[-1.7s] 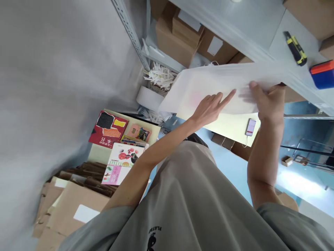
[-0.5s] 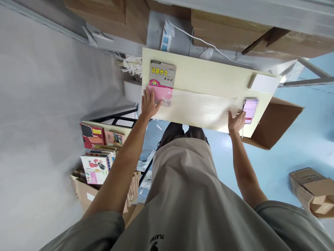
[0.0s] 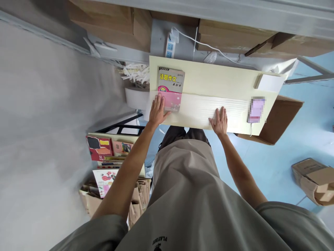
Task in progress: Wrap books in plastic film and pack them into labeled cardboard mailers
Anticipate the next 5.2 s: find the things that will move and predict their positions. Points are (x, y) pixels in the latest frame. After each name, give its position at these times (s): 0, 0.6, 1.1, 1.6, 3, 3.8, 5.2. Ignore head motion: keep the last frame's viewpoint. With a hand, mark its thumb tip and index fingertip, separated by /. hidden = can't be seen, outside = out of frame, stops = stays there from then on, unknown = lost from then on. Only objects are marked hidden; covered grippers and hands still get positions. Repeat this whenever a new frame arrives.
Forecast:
translucent white wrapping film: (196, 110) (193, 107) (191, 109) (183, 104) (196, 110) (189, 108) (169, 107)
gray and pink book: (170, 89) (171, 86) (172, 67) (211, 109) (213, 109) (210, 108) (187, 106)
left hand: (174, 110)/(164, 97) (174, 80)/(163, 74) (170, 70)/(161, 67) (206, 99)/(200, 96) (206, 102)/(200, 101) (205, 109)/(204, 109) (184, 119)/(182, 119)
right hand: (210, 118)/(217, 109) (177, 106)/(180, 100) (173, 104)/(181, 101) (224, 105)/(210, 107) (220, 118)/(217, 118) (215, 102)/(216, 106) unknown

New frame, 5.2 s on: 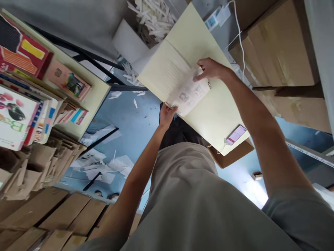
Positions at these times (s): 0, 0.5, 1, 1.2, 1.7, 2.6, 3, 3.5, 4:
translucent white wrapping film: (174, 78) (170, 77) (186, 94) (189, 96) (189, 96) (184, 93) (189, 91) (194, 94) (194, 93)
gray and pink book: (189, 93) (185, 94) (189, 94) (189, 96) (189, 96) (193, 96) (197, 92) stops
yellow and black utility knife: hidden hidden outside outside outside (200, 100) (208, 94) (193, 78) (187, 80)
left hand: (178, 104)/(174, 102) (170, 99)/(166, 95) (186, 86)/(190, 79) (225, 75)/(234, 70) outside (176, 88)/(177, 82) (181, 83)/(186, 81) (179, 73)/(190, 72) (180, 73)/(189, 73)

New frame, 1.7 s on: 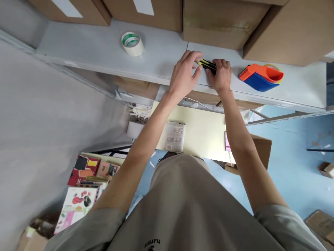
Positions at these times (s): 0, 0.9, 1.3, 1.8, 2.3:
translucent white wrapping film: (174, 137) (174, 136) (177, 132) (180, 132) (180, 132)
yellow and black utility knife: (207, 65) (186, 133) (188, 127) (173, 125) (170, 128)
left hand: (201, 66)/(202, 60) (168, 136)/(167, 133) (168, 132)/(171, 129) (164, 128)/(171, 123) (165, 128)/(171, 124)
right hand: (205, 66)/(210, 61) (182, 136)/(183, 134) (185, 132)/(188, 129) (172, 129)/(174, 123) (171, 134)/(172, 127)

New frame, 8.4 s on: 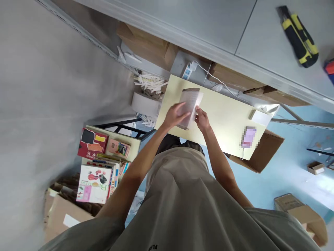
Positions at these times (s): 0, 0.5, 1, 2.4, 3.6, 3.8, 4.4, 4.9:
translucent white wrapping film: (189, 108) (179, 95) (176, 94) (179, 98) stops
gray and pink book: (189, 108) (179, 95) (177, 94) (179, 97) stops
brown cardboard box with white labels: (65, 218) (65, 218) (65, 218) (83, 219) (149, 171) (190, 156) (218, 139) (226, 128)
right hand: (196, 105)/(191, 111) (174, 92)/(174, 95) (170, 102)/(171, 97) (100, 220)/(107, 209) (196, 184)/(199, 184) (225, 176)/(233, 168) (247, 161)/(250, 157) (237, 150)/(235, 146)

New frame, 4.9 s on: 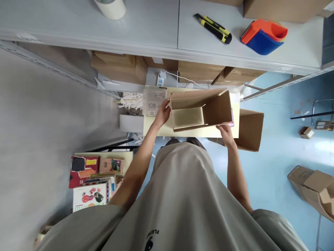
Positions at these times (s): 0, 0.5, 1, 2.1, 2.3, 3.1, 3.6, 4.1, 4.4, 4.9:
brown cardboard box with white labels: (201, 109) (191, 113) (201, 109) (203, 108) (203, 107) (202, 102) stops
left hand: (174, 104)/(174, 101) (167, 108)/(167, 105) (181, 109)/(174, 102) (185, 115)/(172, 95) (186, 115)/(177, 93) (183, 106)/(181, 99) (182, 104)/(181, 99) stops
right hand: (216, 124)/(215, 122) (219, 113)/(212, 108) (226, 105)/(219, 101) (220, 111)/(225, 100) (220, 111)/(230, 90) (222, 105)/(221, 100) stops

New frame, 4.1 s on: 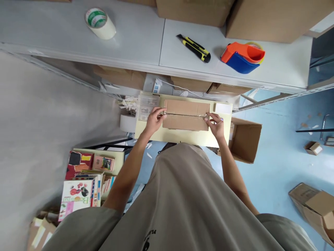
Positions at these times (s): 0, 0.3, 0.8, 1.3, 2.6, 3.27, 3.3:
brown cardboard box with white labels: (186, 115) (186, 115) (186, 115) (186, 116) (178, 110) stops
orange and blue tape dispenser: (243, 57) (243, 57) (243, 57) (243, 57) (218, 97) (173, 122) (170, 123)
left hand: (165, 115)/(166, 110) (165, 115)/(166, 111) (164, 114)/(166, 110) (164, 115)/(165, 111) (208, 115)/(204, 112) (158, 119)/(163, 112) (157, 119)/(162, 114)
right hand: (205, 118)/(205, 114) (205, 118)/(205, 114) (205, 118)/(204, 114) (206, 118)/(204, 115) (213, 110)/(206, 105) (175, 136)/(180, 125) (173, 136)/(178, 125)

